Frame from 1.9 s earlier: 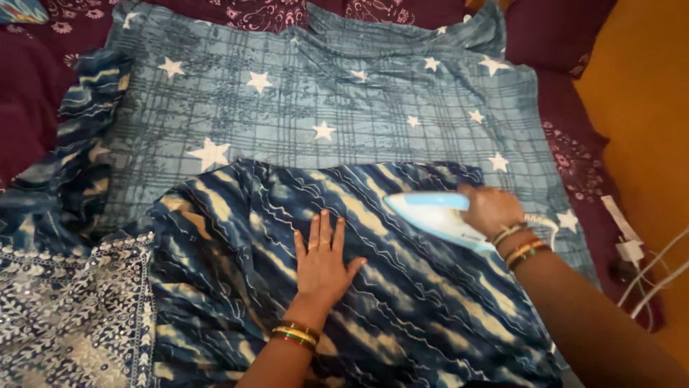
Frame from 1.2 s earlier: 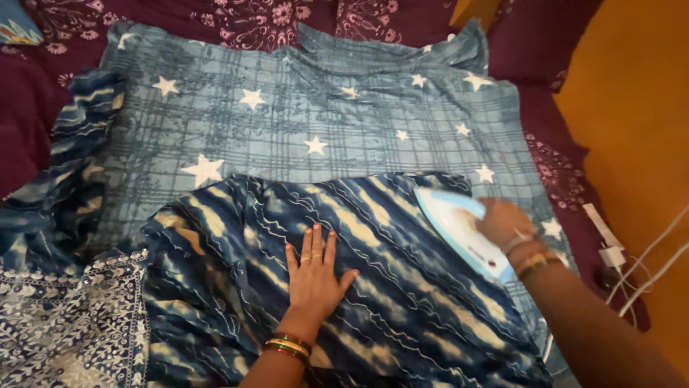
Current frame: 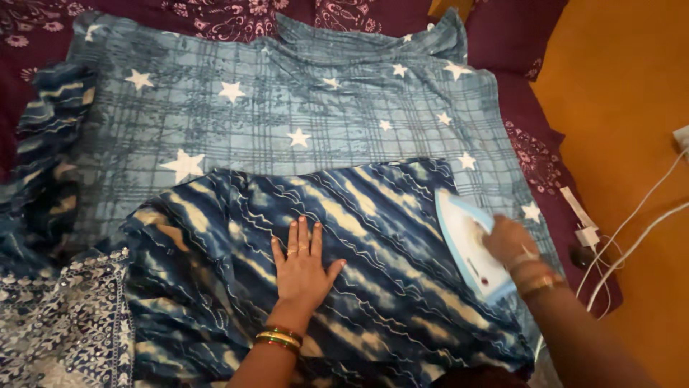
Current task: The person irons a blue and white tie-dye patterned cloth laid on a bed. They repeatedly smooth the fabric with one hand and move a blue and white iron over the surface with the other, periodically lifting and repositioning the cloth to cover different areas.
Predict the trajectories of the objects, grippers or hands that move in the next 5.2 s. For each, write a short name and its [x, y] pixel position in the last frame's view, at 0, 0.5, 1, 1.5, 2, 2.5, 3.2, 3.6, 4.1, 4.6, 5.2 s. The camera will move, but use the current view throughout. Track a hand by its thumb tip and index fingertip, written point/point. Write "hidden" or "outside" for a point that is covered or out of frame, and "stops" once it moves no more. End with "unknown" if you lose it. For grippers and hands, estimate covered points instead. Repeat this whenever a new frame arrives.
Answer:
blue and white iron: [474, 246] [453, 205] [457, 207] [468, 287] [397, 288] [452, 260] [433, 166] [466, 239] [463, 248] [419, 177] [446, 217]
left hand: [342, 261]/[314, 222] [351, 266]/[330, 223] [353, 268]/[333, 227] [349, 265]/[332, 226] [318, 234]/[316, 216] [338, 253]/[331, 227] [342, 259]/[331, 225] [343, 262]/[333, 228] [344, 264]/[334, 230] [342, 263]/[332, 230] [333, 235]/[325, 211]
right hand: [485, 233]/[495, 220] [467, 189]/[477, 183] [469, 197]/[478, 181] [484, 288]/[481, 267] [427, 286]/[416, 270] [471, 253]/[475, 240] [445, 152]/[456, 141] [477, 228]/[487, 210] [480, 237]/[485, 225] [434, 164]/[436, 152] [466, 206]/[468, 196]

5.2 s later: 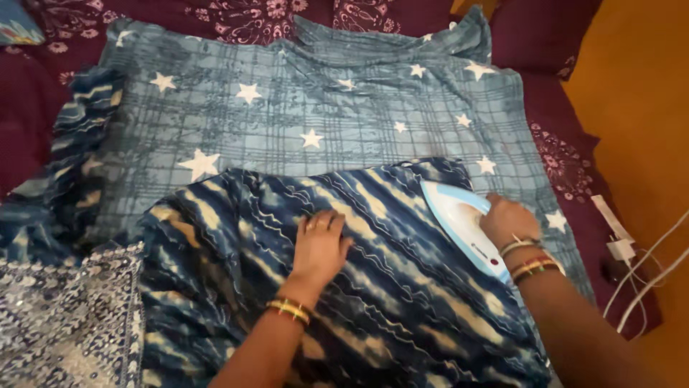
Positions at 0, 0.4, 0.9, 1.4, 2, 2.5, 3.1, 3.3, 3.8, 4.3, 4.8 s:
blue and white iron: [465, 224] [450, 194] [445, 191] [432, 184] [394, 173] [356, 159] [425, 239] [397, 214] [386, 214] [448, 279] [447, 176]
blue and white tie-dye garment: [321, 282] [325, 273] [327, 283] [310, 284] [305, 283] [299, 285] [310, 285] [309, 284] [298, 280] stops
left hand: [349, 240]/[341, 216] [369, 175]/[362, 167] [372, 186]/[358, 176] [347, 176]/[337, 175] [314, 173]/[302, 173] [277, 188]/[259, 188] [279, 183]/[266, 186] [277, 180]/[264, 180] [336, 309]/[318, 257] [365, 316]/[345, 266] [363, 303]/[343, 247]
right hand: [486, 214]/[488, 203] [468, 186]/[467, 168] [463, 184]/[462, 166] [451, 174]/[447, 159] [409, 157]/[402, 151] [376, 142]/[371, 135] [445, 232]/[443, 217] [419, 205]/[412, 190] [403, 197]/[400, 186] [470, 272]/[469, 254] [460, 159]/[473, 154]

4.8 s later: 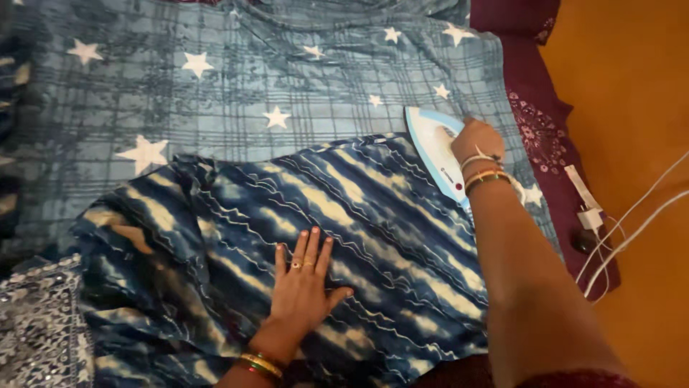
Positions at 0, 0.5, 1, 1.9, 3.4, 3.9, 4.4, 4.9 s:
blue and white iron: [439, 151] [463, 248] [548, 221] [596, 233] stops
blue and white tie-dye garment: [285, 269] [285, 269] [285, 269] [285, 269] [293, 290] [285, 317] [312, 219] outside
left hand: [352, 292]/[328, 234] [352, 295]/[329, 240] [350, 297]/[327, 242] [347, 292]/[326, 243] [76, 258]/[82, 259] [154, 360]/[152, 341] outside outside
right hand: [453, 133]/[466, 127] [469, 226]/[475, 203] [537, 225]/[545, 210] [469, 257]/[476, 253] [536, 271]/[528, 255] [455, 319]/[450, 302] [548, 168]/[537, 148] unknown

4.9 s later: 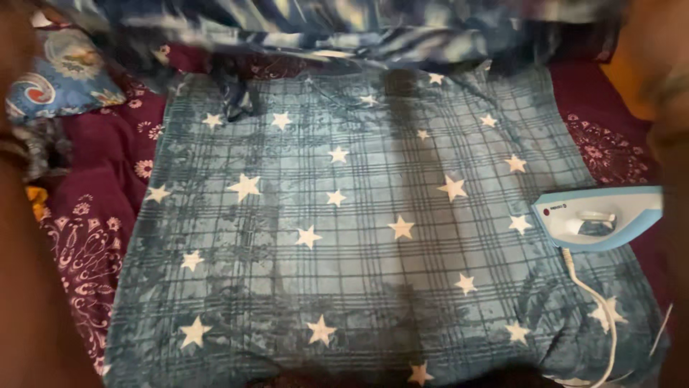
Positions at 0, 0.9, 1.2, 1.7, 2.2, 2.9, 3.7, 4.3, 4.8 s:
blue and white tie-dye garment: [334, 27] [345, 162] [343, 177] [339, 187] [326, 194] [303, 197] [301, 186] [320, 187] [343, 186]
left hand: [87, 90]/[83, 86] [191, 259]/[193, 249] [200, 304]/[205, 289] [204, 239]/[169, 239] [189, 212]/[174, 226] [132, 226]/[125, 226] [147, 260]/[108, 265] [178, 270]/[140, 268] [283, 297]/[273, 277]

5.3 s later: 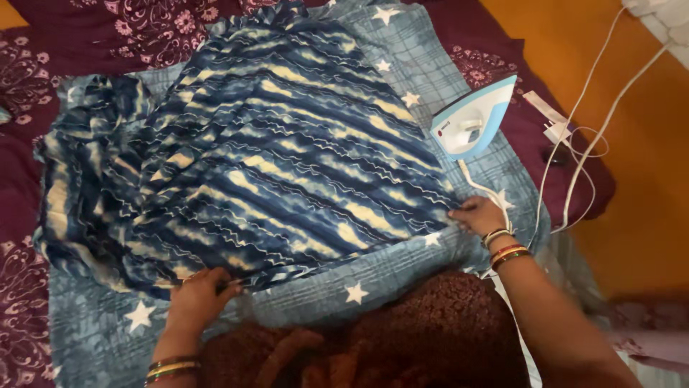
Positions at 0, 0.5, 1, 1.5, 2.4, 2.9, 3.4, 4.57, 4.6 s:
blue and white iron: [472, 121] [472, 121] [475, 117] [378, 214] [297, 244] [278, 249] [198, 264] [305, 226] [292, 229]
blue and white tie-dye garment: [264, 167] [265, 163] [250, 169] [230, 170] [241, 156] [234, 161] [238, 163] [225, 164] [224, 165]
left hand: [240, 289]/[225, 280] [259, 298]/[257, 283] [293, 292]/[304, 268] [300, 282]/[318, 268] [143, 257]/[116, 284] [139, 273]/[140, 279] [125, 272]/[125, 281] [114, 263]/[110, 276] [114, 263]/[110, 277]
right hand: [450, 211]/[463, 211] [454, 205]/[467, 195] [472, 121]/[487, 99] [390, 207]/[376, 192] [299, 237]/[296, 225] [274, 244]/[277, 229] [188, 256]/[195, 242] [292, 220]/[297, 207] [280, 221]/[284, 209]

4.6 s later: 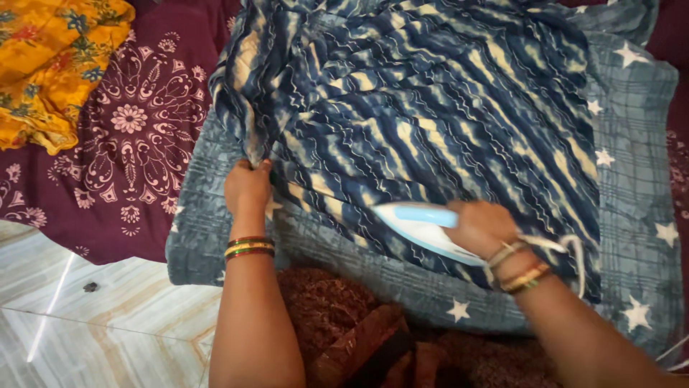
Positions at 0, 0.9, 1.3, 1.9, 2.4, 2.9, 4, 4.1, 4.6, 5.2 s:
blue and white iron: [428, 230] [348, 185] [445, 264] [445, 156] [471, 229] [515, 285] [554, 281] [559, 276] [593, 146] [587, 236]
left hand: [267, 160]/[253, 168] [262, 165]/[253, 172] [305, 164]/[295, 151] [387, 240]/[368, 169] [392, 240]/[373, 168] [442, 232]/[430, 190] [477, 264]/[462, 200] [477, 265]/[464, 202] [478, 266]/[464, 203] [478, 269]/[470, 204]
right hand: [442, 225]/[447, 213] [366, 173]/[364, 164] [468, 257]/[458, 244] [466, 140]/[470, 138] [488, 224]/[485, 211] [537, 293]/[546, 268] [584, 282]/[589, 268] [591, 278]/[601, 262] [618, 136]/[636, 132] [609, 237]/[624, 220]

